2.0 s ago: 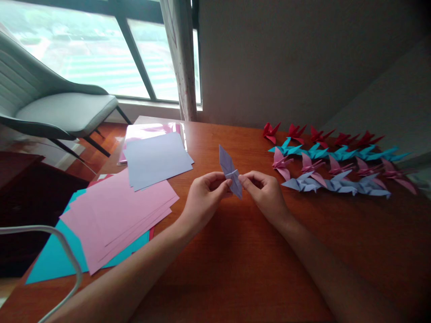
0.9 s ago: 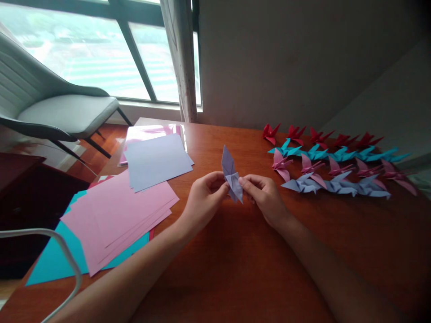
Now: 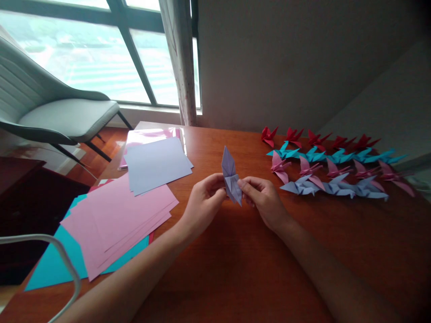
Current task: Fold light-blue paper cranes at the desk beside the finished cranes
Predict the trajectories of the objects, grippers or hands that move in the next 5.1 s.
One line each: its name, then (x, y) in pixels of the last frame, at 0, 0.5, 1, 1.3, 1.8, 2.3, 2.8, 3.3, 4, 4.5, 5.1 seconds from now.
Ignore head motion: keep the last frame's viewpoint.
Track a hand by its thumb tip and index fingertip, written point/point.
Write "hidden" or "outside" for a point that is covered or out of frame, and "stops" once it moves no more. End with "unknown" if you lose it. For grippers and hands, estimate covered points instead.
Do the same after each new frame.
partly folded light-blue paper crane: (231, 177) (230, 184) (233, 185) (231, 184) (231, 184) (231, 184) (229, 183) (230, 182) (232, 182) (233, 183) (234, 190)
left hand: (233, 191)/(239, 183) (235, 186)/(236, 191) (237, 189)/(238, 194) (235, 188)/(236, 195) (235, 189)/(233, 197) (237, 188)/(237, 194) (228, 176)/(236, 188) (241, 188)/(238, 190) (243, 188)/(240, 193) (244, 189)/(241, 195) (239, 192)/(237, 204)
right hand: (238, 181)/(238, 195) (240, 186)/(236, 180) (239, 182)/(237, 186) (239, 184)/(235, 186) (240, 185)/(234, 187) (240, 186)/(237, 188) (242, 189)/(232, 182) (235, 183)/(233, 183) (234, 185)/(236, 186) (236, 186)/(240, 190) (235, 190)/(242, 195)

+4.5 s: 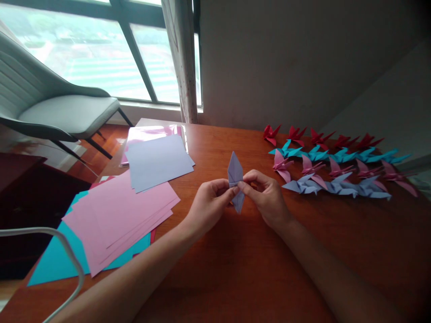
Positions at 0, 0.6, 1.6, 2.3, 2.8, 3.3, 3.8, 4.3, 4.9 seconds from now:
partly folded light-blue paper crane: (236, 181) (236, 188) (240, 187) (237, 181) (236, 182) (234, 196) (235, 197) (235, 190) (235, 190)
left hand: (247, 187)/(243, 194) (242, 190)/(239, 202) (248, 193)/(249, 201) (239, 185)/(239, 188) (238, 184)/(241, 185) (236, 188)/(241, 185) (234, 179)/(238, 187) (237, 179)/(239, 180) (233, 183)/(239, 178)
right hand: (238, 184)/(242, 188) (237, 188)/(244, 194) (244, 183)/(239, 186) (237, 185)/(238, 187) (238, 185)/(235, 184) (242, 190)/(229, 184) (243, 188)/(230, 183) (243, 179)/(241, 180) (241, 179)/(242, 183)

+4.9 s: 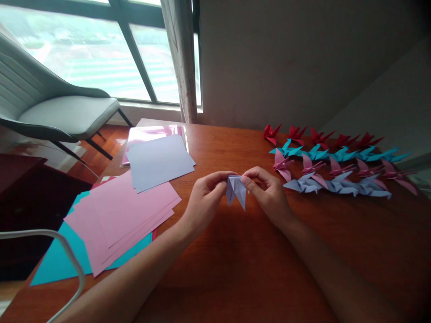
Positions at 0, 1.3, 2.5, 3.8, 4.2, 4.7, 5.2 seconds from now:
partly folded light-blue paper crane: (236, 189) (238, 189) (237, 183) (233, 245) (227, 231) (240, 182) (234, 188)
left hand: (234, 183)/(240, 177) (239, 184)/(243, 189) (238, 180)/(242, 177) (227, 178)/(227, 171) (229, 177)/(229, 173) (237, 190)/(236, 200) (233, 176)/(240, 185)
right hand: (242, 178)/(243, 183) (243, 184)/(239, 184) (243, 182)/(244, 180) (231, 204)/(229, 196) (239, 196)/(236, 198) (260, 175)/(260, 170) (241, 194)/(232, 194)

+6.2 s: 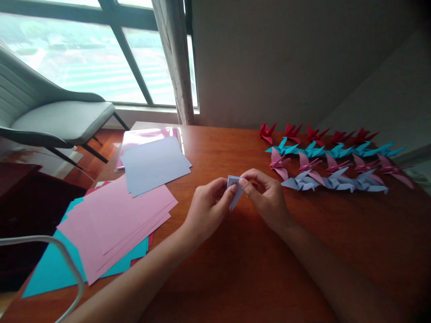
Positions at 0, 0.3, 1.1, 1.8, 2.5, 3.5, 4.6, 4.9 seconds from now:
partly folded light-blue paper crane: (235, 190) (235, 193) (235, 195) (235, 199) (245, 196) (246, 196) (233, 203) (236, 196)
left hand: (241, 188)/(239, 196) (239, 184)/(233, 185) (238, 185)/(233, 187) (240, 189)/(234, 193) (201, 161)/(240, 185) (260, 240)/(247, 182) (236, 185)/(231, 197) (239, 185)/(235, 193)
right hand: (240, 181)/(239, 185) (239, 182)/(239, 187) (237, 183)/(236, 186) (238, 187)/(241, 193) (247, 180)/(247, 184) (252, 183)/(253, 188) (235, 186)/(240, 195) (238, 182)/(245, 191)

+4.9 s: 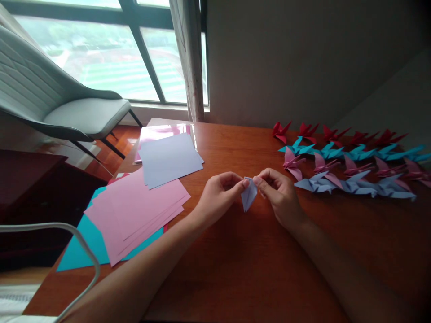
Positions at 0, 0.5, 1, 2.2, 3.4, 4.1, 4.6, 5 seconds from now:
partly folded light-blue paper crane: (249, 193) (242, 190) (243, 182) (242, 173) (239, 170) (248, 171) (247, 172) (247, 175)
left hand: (252, 182)/(248, 190) (250, 179)/(243, 188) (254, 183)/(248, 187) (249, 179)/(249, 182) (250, 180)/(247, 176) (255, 184)/(245, 183) (248, 182)/(246, 181) (249, 185)/(246, 185)
right hand: (252, 179)/(258, 188) (248, 179)/(252, 190) (252, 177)/(251, 184) (250, 180)/(251, 168) (249, 181)/(246, 177) (249, 180)/(247, 179) (246, 183)/(246, 183) (247, 183)/(249, 184)

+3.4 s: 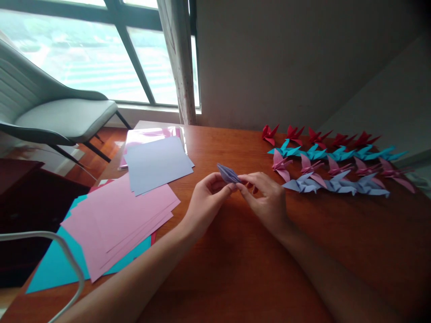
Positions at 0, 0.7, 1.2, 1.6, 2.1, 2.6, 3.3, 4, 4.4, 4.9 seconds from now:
partly folded light-blue paper crane: (229, 174) (238, 175) (236, 176) (237, 179) (240, 184) (240, 184) (242, 184) (241, 192) (243, 196) (246, 202)
left hand: (239, 184)/(237, 179) (244, 188)/(235, 187) (237, 186)/(235, 185) (239, 189)/(235, 189) (244, 191)/(237, 193) (237, 192)/(237, 197) (233, 191)/(239, 191) (241, 194)/(238, 198) (253, 203)/(245, 210) (250, 193)/(252, 212)
right hand: (239, 184)/(235, 180) (239, 183)/(237, 182) (236, 187)/(236, 187) (237, 187)/(239, 188) (238, 187)/(239, 187) (243, 183)/(243, 182) (246, 186)/(246, 184) (244, 180)/(243, 187) (244, 180)/(246, 192) (246, 179)/(249, 194)

